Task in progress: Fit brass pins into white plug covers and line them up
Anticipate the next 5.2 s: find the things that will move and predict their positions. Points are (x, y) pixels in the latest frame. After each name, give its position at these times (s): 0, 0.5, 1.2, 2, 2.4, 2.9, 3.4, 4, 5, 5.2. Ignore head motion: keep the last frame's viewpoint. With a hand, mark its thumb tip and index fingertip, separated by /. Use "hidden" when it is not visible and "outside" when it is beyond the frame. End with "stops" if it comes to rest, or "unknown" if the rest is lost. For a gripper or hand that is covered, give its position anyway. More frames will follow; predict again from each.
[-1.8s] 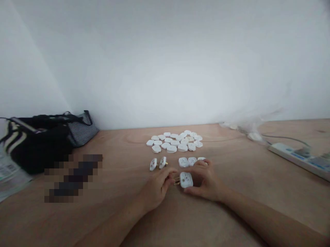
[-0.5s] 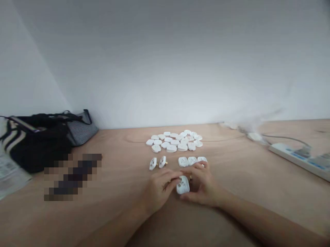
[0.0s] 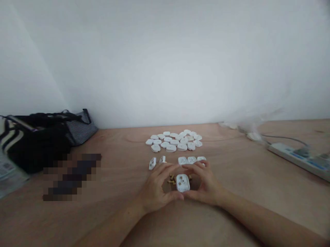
white plug cover: (183, 183) (181, 183) (180, 181) (180, 181) (180, 182) (183, 183) (174, 159) (171, 161) stops
white plug cover: (183, 161) (183, 161) (183, 161) (183, 161) (183, 161) (183, 161) (183, 161) (181, 162) (184, 177) (183, 178)
left hand: (185, 198)/(181, 167) (183, 195)/(182, 179) (181, 192)/(180, 177) (183, 193)/(181, 177) (184, 192)/(182, 177) (185, 193)/(183, 177) (179, 197)/(180, 176) (173, 186)/(175, 177) (171, 175)/(174, 179) (172, 175)/(174, 179)
right hand: (182, 196)/(182, 167) (185, 206)/(184, 163) (187, 182)/(189, 185) (186, 181)/(186, 183) (184, 184)/(181, 178) (184, 196)/(183, 179) (175, 163)/(175, 155) (182, 171)/(180, 157) (183, 188)/(184, 173) (182, 189)/(182, 175)

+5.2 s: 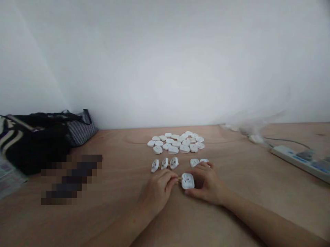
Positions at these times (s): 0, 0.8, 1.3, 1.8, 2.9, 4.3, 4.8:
white plug cover: (188, 181) (185, 186) (189, 181) (187, 187) (187, 189) (183, 185) (183, 186)
brass pin: (180, 178) (183, 187) (187, 181) (184, 188) (183, 189) (179, 186) (179, 187)
brass pin: hidden hidden (176, 183) (180, 179) (183, 184) (180, 181) (180, 182)
left hand: (176, 178)/(178, 182) (182, 182)/(179, 182) (172, 182)/(174, 185) (176, 180)/(179, 181) (180, 185)/(186, 187) (183, 199)/(183, 178) (183, 199)/(182, 179)
right hand: (187, 193)/(186, 177) (183, 201)/(181, 181) (188, 193)/(187, 176) (186, 203)/(183, 181) (185, 206)/(182, 183) (194, 176)/(198, 180) (197, 184)/(197, 187)

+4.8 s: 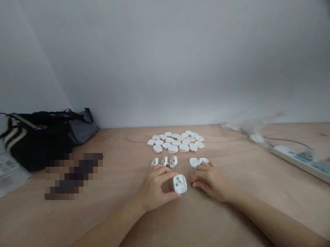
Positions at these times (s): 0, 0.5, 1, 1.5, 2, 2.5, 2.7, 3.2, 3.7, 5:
white plug cover: (180, 184) (180, 184) (181, 185) (181, 182) (182, 183) (182, 184) (182, 183) (188, 176) (182, 161) (182, 161)
white plug cover: (194, 162) (194, 162) (194, 162) (194, 162) (194, 162) (194, 162) (194, 162) (194, 162) (194, 162) (188, 184)
brass pin: (177, 185) (177, 185) (178, 186) (178, 183) (179, 185) (180, 185) (180, 185) (185, 177) hidden hidden
brass pin: (178, 180) (178, 180) (179, 181) (179, 178) (179, 180) (182, 177) (183, 175) (186, 172) hidden hidden
brass pin: (192, 183) (185, 182) (183, 184) (184, 180) (184, 182) (187, 179) (188, 178) (190, 176) hidden hidden
left hand: (180, 196)/(180, 177) (181, 198)/(181, 177) (183, 199)/(181, 179) (183, 195)/(180, 177) (185, 195)/(183, 179) (186, 197)/(183, 182) (185, 196)/(182, 179) (183, 196)/(180, 171) (180, 194)/(187, 180) (174, 181)/(176, 186)
right hand: (194, 182)/(194, 185) (193, 182)/(187, 185) (190, 189)/(182, 190) (188, 194)/(183, 177) (189, 194)/(182, 180) (190, 195)/(183, 187) (189, 194)/(183, 183) (188, 185)/(185, 171) (181, 167)/(180, 155) (188, 198)/(184, 180)

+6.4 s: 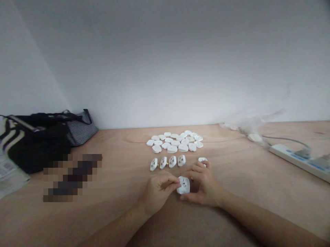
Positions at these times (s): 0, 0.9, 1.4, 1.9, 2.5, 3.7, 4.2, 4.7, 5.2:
white plug cover: (184, 185) (192, 174) (190, 179) (185, 185) (184, 188) (181, 184) stops
brass pin: (180, 185) (190, 175) (187, 178) (183, 185) (181, 188) (178, 184) stops
left hand: (180, 184)/(181, 185) (178, 188)/(184, 180) (175, 184)/(178, 185) (177, 178)/(178, 181) (181, 179)/(183, 182) (184, 194)/(183, 178) (181, 197)/(181, 176) stops
right hand: (181, 202)/(180, 181) (191, 184)/(192, 170) (188, 189)/(188, 174) (184, 199)/(183, 181) (183, 201)/(181, 180) (186, 196)/(189, 173) (192, 176)/(192, 180) (192, 179)/(187, 183) (191, 183)/(185, 186)

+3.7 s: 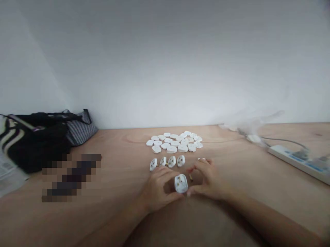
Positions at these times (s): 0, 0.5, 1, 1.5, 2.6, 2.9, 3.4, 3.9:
white plug cover: (181, 183) (180, 184) (180, 183) (180, 183) (180, 181) (183, 183) (193, 164) (190, 161)
right hand: (186, 196)/(189, 173) (192, 176)/(192, 181) (192, 179)/(187, 183) (191, 183)/(185, 186) (187, 194)/(182, 183) (185, 201)/(180, 172) (194, 169)/(192, 160) (190, 166)/(189, 153)

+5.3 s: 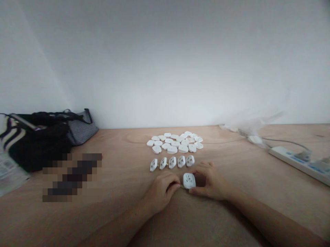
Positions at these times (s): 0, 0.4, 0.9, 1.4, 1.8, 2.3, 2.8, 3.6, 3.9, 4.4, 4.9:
white plug cover: (189, 181) (186, 182) (186, 183) (187, 181) (185, 182) (188, 181) (186, 184) (184, 186) (183, 184) (173, 172) (178, 182)
brass pin: (181, 186) (181, 181) (182, 183) (184, 181) (182, 183) (186, 182) (183, 184) (181, 188) (180, 185) (170, 173) (176, 183)
brass pin: hidden hidden hidden hidden hidden (174, 182) (180, 179) (182, 183) (181, 180) (170, 168) (176, 178)
brass pin: hidden hidden hidden hidden hidden hidden hidden hidden (174, 185) (181, 185) (188, 185)
left hand: (179, 184)/(181, 187) (177, 181)/(182, 182) (180, 184)/(184, 183) (182, 186)/(187, 181) (185, 194)/(183, 169) (175, 185)/(177, 178) (177, 178)/(176, 182) (183, 182)/(178, 182) (186, 202)/(181, 177) (174, 180)/(172, 166) (179, 191)/(177, 177)
right hand: (191, 192)/(190, 179) (189, 193)/(187, 179) (187, 197)/(184, 181) (187, 191)/(187, 178) (186, 194)/(184, 178) (188, 194)/(185, 176) (186, 199)/(182, 177) (183, 205)/(179, 180) (184, 201)/(180, 176) (182, 205)/(175, 180) (191, 189)/(194, 185)

